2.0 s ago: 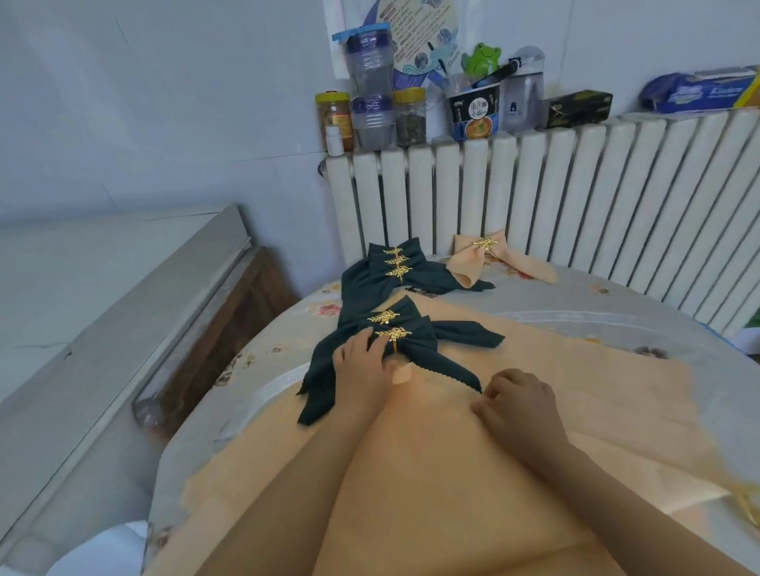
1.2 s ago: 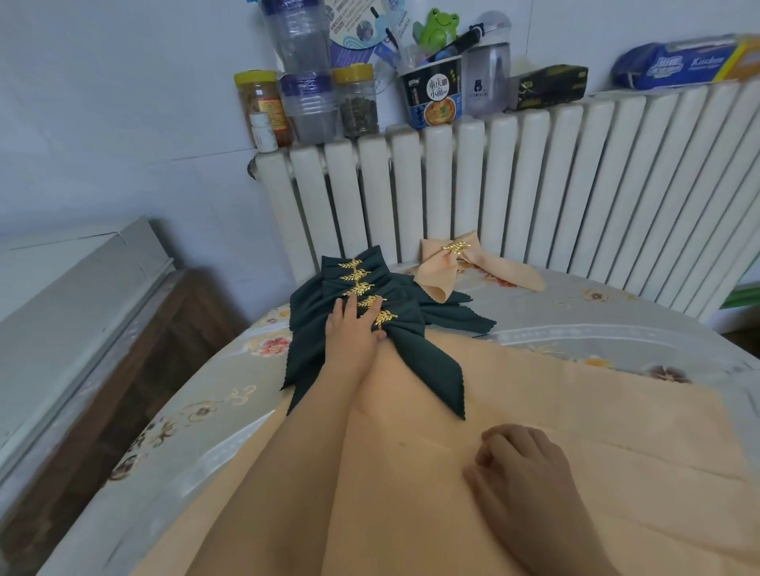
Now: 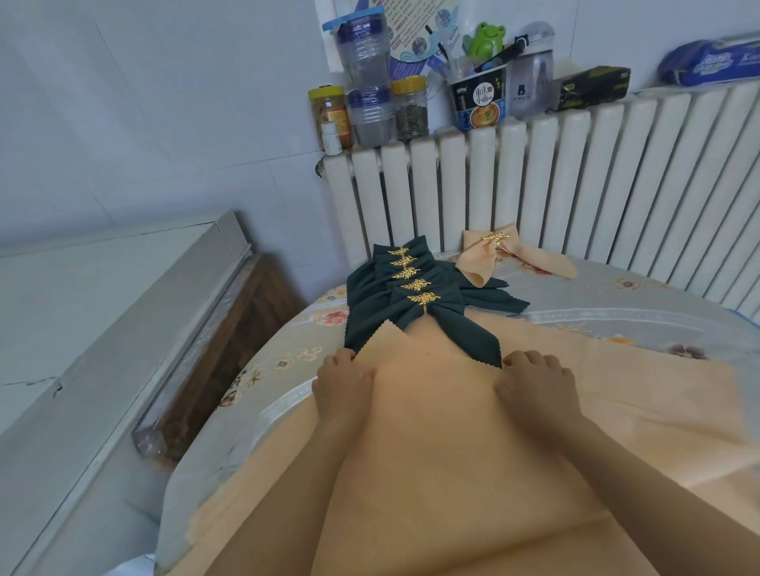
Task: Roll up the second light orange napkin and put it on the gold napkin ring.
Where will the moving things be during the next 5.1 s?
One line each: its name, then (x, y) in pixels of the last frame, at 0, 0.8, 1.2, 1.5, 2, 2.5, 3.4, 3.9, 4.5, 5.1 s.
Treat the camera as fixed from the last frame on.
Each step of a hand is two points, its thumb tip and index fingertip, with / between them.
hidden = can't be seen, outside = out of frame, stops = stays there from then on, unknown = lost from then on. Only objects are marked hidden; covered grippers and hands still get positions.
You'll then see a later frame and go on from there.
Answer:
light orange cloth napkin: (439, 451) (454, 436) (499, 515) (521, 553) (504, 575) outside outside outside outside outside
left hand: (367, 363)/(352, 353) (440, 559)/(431, 562) outside outside outside/(425, 543) (449, 470)/(437, 444) (460, 442)/(465, 438) (453, 455)/(472, 451) (491, 489)/(473, 453) (469, 537)/(489, 530)
right hand: (504, 367)/(503, 352) (573, 394)/(575, 374) outside/(704, 542) outside outside/(683, 570) (599, 503)/(605, 506) (501, 443)/(500, 442) (512, 447)/(490, 440) (484, 471)/(485, 445) (515, 527)/(508, 517)

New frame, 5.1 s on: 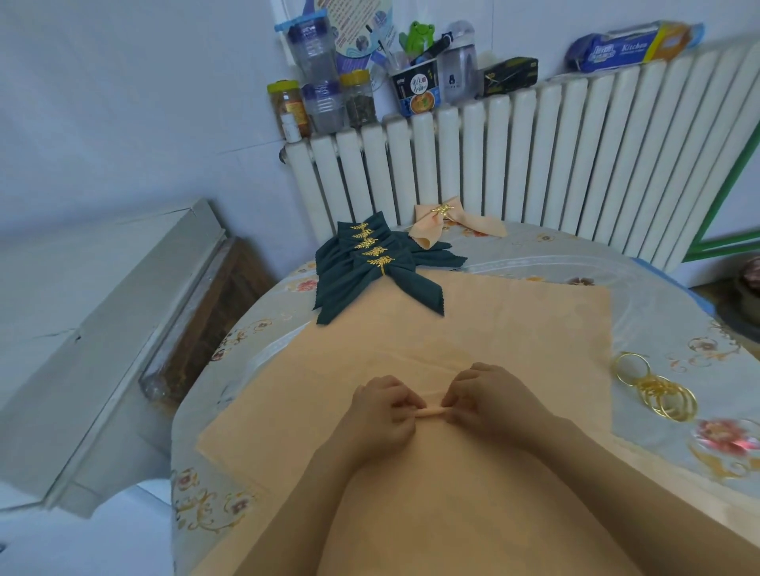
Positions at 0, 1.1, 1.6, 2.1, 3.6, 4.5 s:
light orange cloth napkin: (439, 499) (458, 537) (456, 529) (466, 551) (467, 537) outside
left hand: (411, 414)/(426, 410) (423, 448)/(414, 452) (432, 457)/(419, 433) (427, 499)/(421, 496) (427, 522)/(429, 477) outside/(441, 528)
right hand: (444, 404)/(441, 401) (456, 430)/(467, 435) (460, 432)/(464, 414) (475, 483)/(486, 476) (496, 499)/(481, 464) outside/(499, 516)

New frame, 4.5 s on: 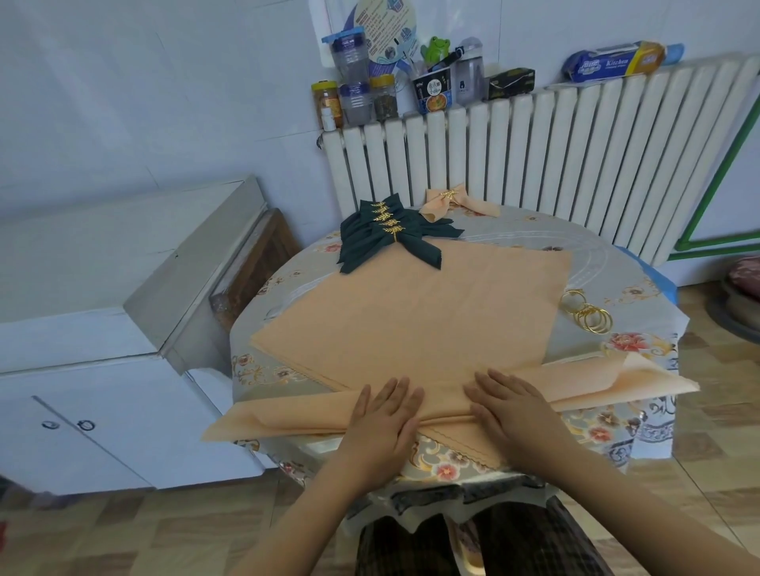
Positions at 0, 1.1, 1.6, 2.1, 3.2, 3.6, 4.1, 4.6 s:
light orange cloth napkin: (442, 401) (383, 406) (397, 415) (400, 427) (430, 417) (452, 408) (455, 413) (445, 424)
left hand: (416, 413)/(420, 381) (389, 407)/(363, 387) (401, 421)/(394, 434) (392, 410)/(405, 428) (418, 415)/(426, 382) (422, 413)/(428, 382) (425, 411)/(429, 383) (448, 386)/(426, 392)
right hand: (479, 403)/(459, 375) (388, 409)/(382, 392) (402, 402)/(394, 401) (403, 425)/(413, 430) (437, 404)/(434, 391) (469, 390)/(494, 384) (466, 392)/(475, 389) (456, 376)/(455, 382)

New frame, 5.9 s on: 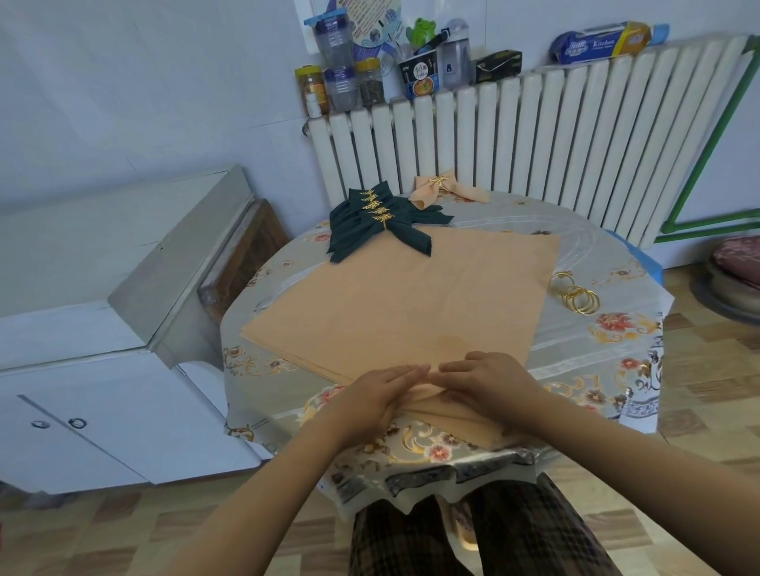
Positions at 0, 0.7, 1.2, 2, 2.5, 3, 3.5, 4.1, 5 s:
light orange cloth napkin: (427, 398) (438, 392) (433, 391) (441, 381) (451, 323) (471, 315) (468, 315) (439, 314) (434, 324)
gold leaf napkin ring: (562, 283) (562, 283) (562, 283) (562, 283) (562, 283) (560, 279) (552, 272) (545, 275) (497, 323)
left hand: (407, 392)/(428, 360) (434, 387)/(431, 348) (424, 379)/(431, 357) (435, 382)/(439, 360) (446, 325)/(449, 315) (457, 323)/(461, 308) (451, 325)/(460, 310) (424, 324)/(427, 311) (422, 329)/(429, 306)
right hand: (442, 392)/(425, 382) (446, 388)/(436, 387) (447, 399)/(445, 385) (447, 378)/(448, 379) (526, 301)/(528, 295) (545, 280)/(570, 278) (541, 274)/(557, 255) (535, 291)/(535, 258) (496, 342)/(484, 309)

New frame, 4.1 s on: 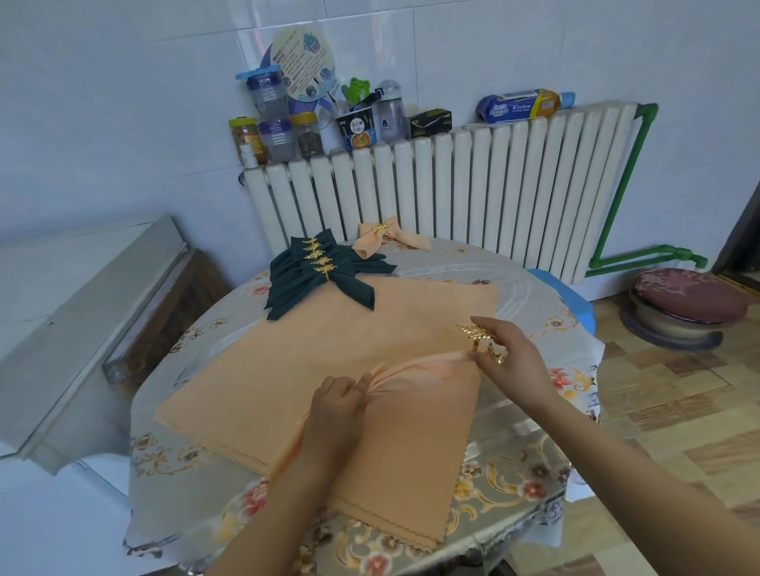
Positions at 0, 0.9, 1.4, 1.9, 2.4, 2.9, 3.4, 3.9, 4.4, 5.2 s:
light orange cloth napkin: (378, 382) (370, 401) (387, 405) (390, 426) (393, 441) (396, 446) (393, 450) (412, 442) (401, 446) (360, 458)
gold leaf napkin ring: (481, 340) (433, 403) (411, 401) (412, 424) (411, 437) (408, 439) (401, 440) (400, 439) (373, 442) (364, 450)
left hand: (362, 397)/(366, 378) (357, 407)/(364, 379) (376, 416)/(380, 393) (371, 433)/(380, 408) (380, 443)/(391, 400) (401, 453)/(412, 419) (404, 466)/(404, 432) (412, 452)/(414, 411) (376, 462)/(384, 428) (342, 446)/(356, 428)
right hand: (473, 354)/(471, 319) (434, 420)/(421, 381) (407, 418)/(406, 376) (414, 451)/(403, 412) (416, 452)/(409, 429) (416, 456)/(415, 421) (408, 462)/(402, 428) (410, 455)/(416, 422) (412, 452)/(416, 430) (367, 462)/(364, 426)

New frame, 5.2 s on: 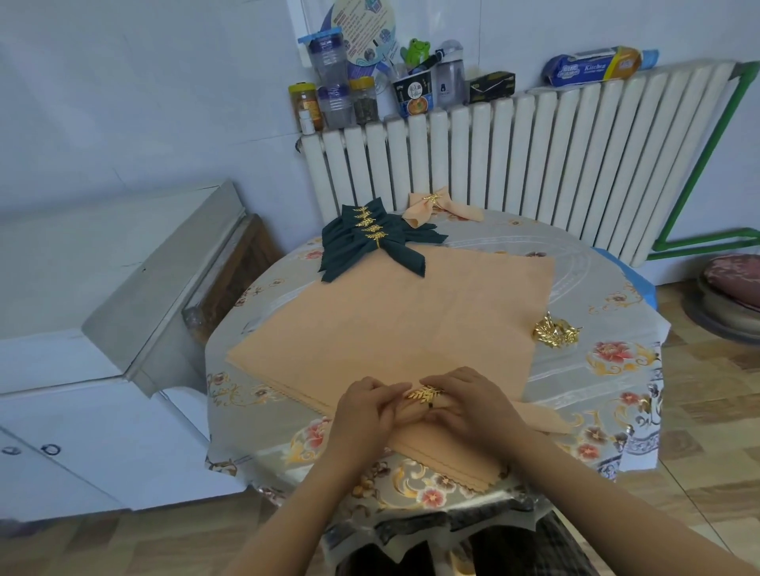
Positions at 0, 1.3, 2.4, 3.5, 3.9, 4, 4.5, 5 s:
light orange cloth napkin: (416, 406) (417, 412) (421, 411) (422, 388) (430, 293) (431, 266) (436, 209) (434, 188)
gold leaf napkin ring: (424, 395) (421, 399) (416, 398) (422, 381) (431, 285) (433, 259) (441, 203) (435, 185)
left hand: (400, 394)/(412, 380) (433, 407)/(408, 399) (423, 406)/(421, 377) (386, 365)/(378, 370) (413, 296)/(401, 282) (416, 271)/(407, 254) (427, 201)/(415, 192) (421, 187)/(413, 180)
right hand: (424, 409)/(418, 380) (426, 405)/(417, 369) (436, 404)/(434, 403) (461, 353)/(461, 362) (471, 264)/(464, 269) (469, 239)/(462, 241) (457, 197)/(467, 184) (457, 181)/(460, 176)

